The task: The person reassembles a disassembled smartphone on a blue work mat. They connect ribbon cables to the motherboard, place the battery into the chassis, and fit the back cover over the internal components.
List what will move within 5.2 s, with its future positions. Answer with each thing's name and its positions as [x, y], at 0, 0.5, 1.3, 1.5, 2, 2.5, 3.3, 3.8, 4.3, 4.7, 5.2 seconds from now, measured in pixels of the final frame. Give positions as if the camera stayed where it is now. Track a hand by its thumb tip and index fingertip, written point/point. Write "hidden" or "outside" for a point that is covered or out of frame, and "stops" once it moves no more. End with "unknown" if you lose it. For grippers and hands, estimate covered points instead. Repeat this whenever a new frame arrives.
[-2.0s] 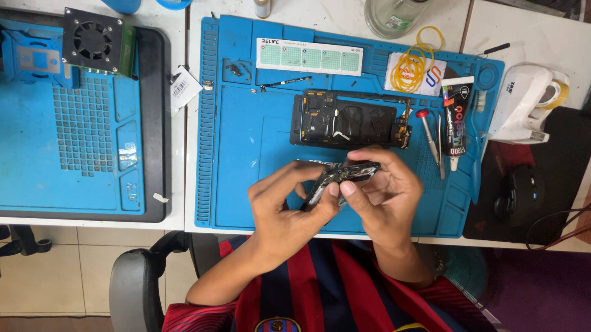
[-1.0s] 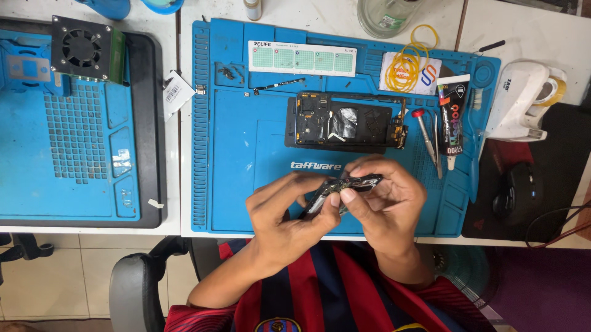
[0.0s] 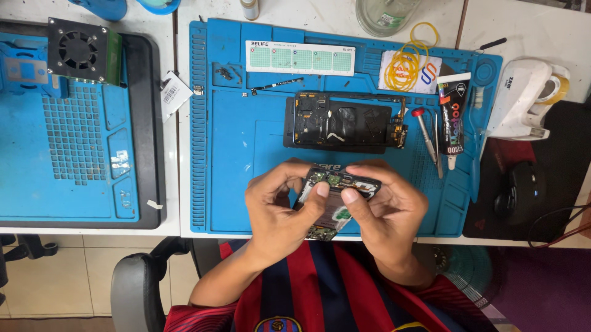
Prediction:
opened smartphone with exposed motherboard and battery: [332, 198] [335, 196] [334, 194] [334, 193] [335, 194] [334, 194] [336, 194] [339, 190] [345, 189] [343, 185] [341, 184]
left hand: [325, 184]/[318, 177] [329, 193]/[323, 175] [331, 193]/[327, 176] [331, 187]/[329, 173] [331, 189]/[328, 173] [329, 188]/[326, 177] [336, 187]/[328, 179] [339, 182]/[336, 163] [327, 173]/[326, 160] [329, 176]/[323, 167] [336, 184]/[333, 169]
right hand: [347, 191]/[353, 168] [350, 191]/[361, 169] [352, 193]/[362, 174] [352, 190]/[362, 174] [354, 192]/[364, 174] [352, 192]/[361, 172] [353, 190]/[362, 171] [359, 181]/[367, 168] [374, 172]/[382, 152] [373, 167]/[382, 151] [356, 162]/[361, 147]

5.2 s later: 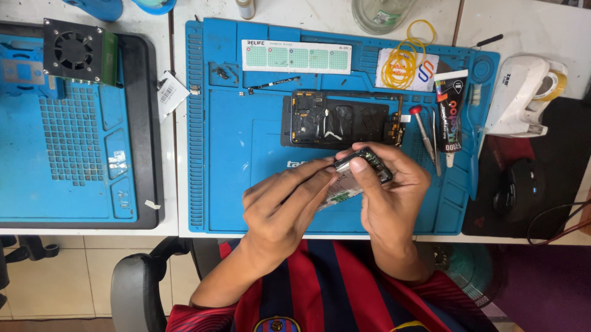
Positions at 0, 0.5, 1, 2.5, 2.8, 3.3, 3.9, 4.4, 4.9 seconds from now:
opened smartphone with exposed motherboard and battery: [338, 183] [339, 185] [339, 186] [346, 179] [331, 195] [307, 177] [296, 151] [315, 170] [327, 173]
left hand: [332, 182]/[329, 167] [336, 185]/[331, 171] [332, 177]/[328, 164] [328, 176]/[328, 165] [325, 184]/[324, 177] [308, 168]/[265, 83] [335, 179]/[308, 138] [346, 197]/[328, 160] [351, 203]/[336, 163]
right hand: [353, 160]/[358, 146] [355, 160]/[364, 141] [351, 160]/[365, 140] [375, 156]/[395, 136] [370, 180]/[364, 160] [356, 182]/[353, 168] [346, 192]/[345, 181] [365, 181]/[372, 155] [371, 170]/[378, 157]

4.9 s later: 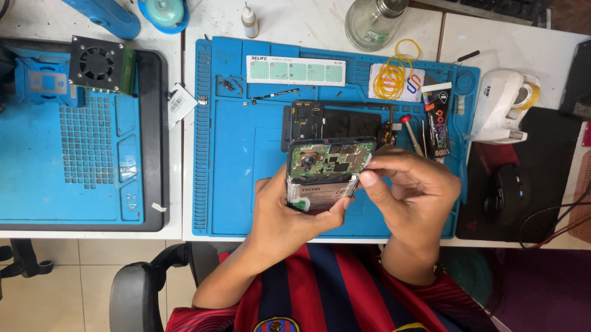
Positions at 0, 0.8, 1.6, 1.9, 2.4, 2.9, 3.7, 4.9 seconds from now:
opened smartphone with exposed motherboard and battery: [325, 175] [326, 181] [327, 185] [326, 184] [323, 182] [327, 175] [329, 179] [329, 186]
left hand: [348, 203]/[333, 166] [340, 208]/[332, 167] [337, 211]/[325, 177] [334, 207]/[321, 174] [337, 208]/[321, 169] [347, 189]/[316, 152] [353, 184]/[315, 169] [353, 187]/[307, 185]
right hand: [365, 172]/[370, 160] [360, 182]/[370, 168] [362, 186]/[369, 177] [376, 174]/[377, 164] [367, 174]/[373, 167] [370, 168]/[375, 162] [364, 174]/[379, 167] [367, 185]/[385, 164]

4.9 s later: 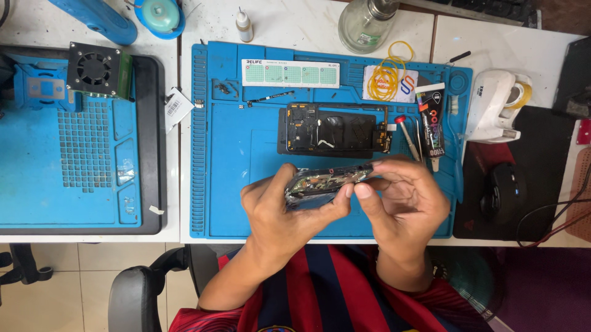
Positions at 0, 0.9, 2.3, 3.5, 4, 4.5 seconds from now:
opened smartphone with exposed motherboard and battery: [325, 186] [329, 198] [329, 210] [331, 212] [333, 214] [329, 211]
left hand: [349, 187]/[303, 185] [351, 198]/[306, 200] [352, 209]/[310, 203] [354, 217]/[311, 205] [354, 218]/[313, 211] [354, 210]/[311, 202]
right hand: [362, 185]/[380, 163] [362, 193]/[367, 182] [358, 199]/[365, 184] [363, 201]/[364, 184] [365, 205]/[365, 187] [360, 205]/[366, 188]

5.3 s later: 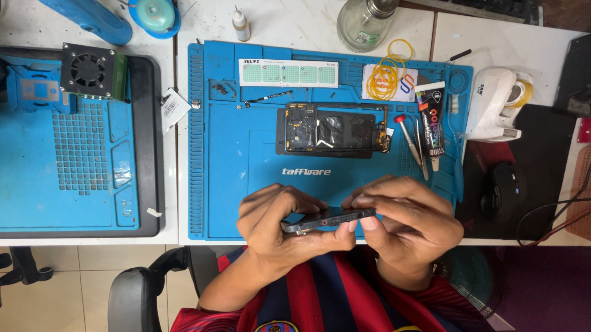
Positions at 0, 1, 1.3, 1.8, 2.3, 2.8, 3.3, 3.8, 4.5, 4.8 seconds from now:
opened smartphone with exposed motherboard and battery: [328, 219] [328, 218] [327, 211] [321, 206] [317, 177] [312, 182] [315, 184] [313, 171] [327, 179] [326, 179]
left hand: [355, 220]/[309, 211] [355, 221]/[309, 212] [352, 211]/[309, 207] [347, 203]/[302, 207] [345, 186]/[317, 157] [339, 179]/[318, 152] [335, 186]/[321, 152] [314, 176]/[307, 143] [305, 171]/[313, 162] [307, 172]/[313, 164]
right hand: [362, 215]/[367, 198] [361, 211]/[366, 195] [356, 203]/[366, 185] [355, 198]/[363, 183] [356, 163]/[356, 149] [347, 164]/[350, 145] [348, 154]/[348, 134] [341, 162]/[344, 141] [348, 171]/[348, 152] [347, 170]/[347, 156]

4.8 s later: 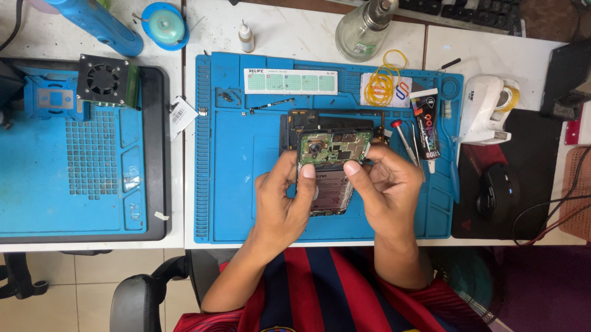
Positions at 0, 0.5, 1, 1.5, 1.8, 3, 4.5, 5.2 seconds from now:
opened smartphone with exposed motherboard and battery: [330, 172] [345, 179] [353, 190] [335, 189] [316, 187] [333, 202] stops
left hand: [312, 165]/[317, 158] [330, 171]/[333, 170] [340, 179]/[343, 179] [328, 187]/[325, 173] [319, 203]/[296, 171] [302, 163]/[307, 101] [305, 143]/[308, 100] [305, 138]/[305, 97]
right hand: [349, 163]/[349, 150] [363, 171]/[363, 159] [370, 181]/[367, 168] [345, 196]/[351, 161] [318, 222]/[335, 167] [343, 228]/[331, 181] [337, 162]/[344, 162] [340, 157]/[345, 154]

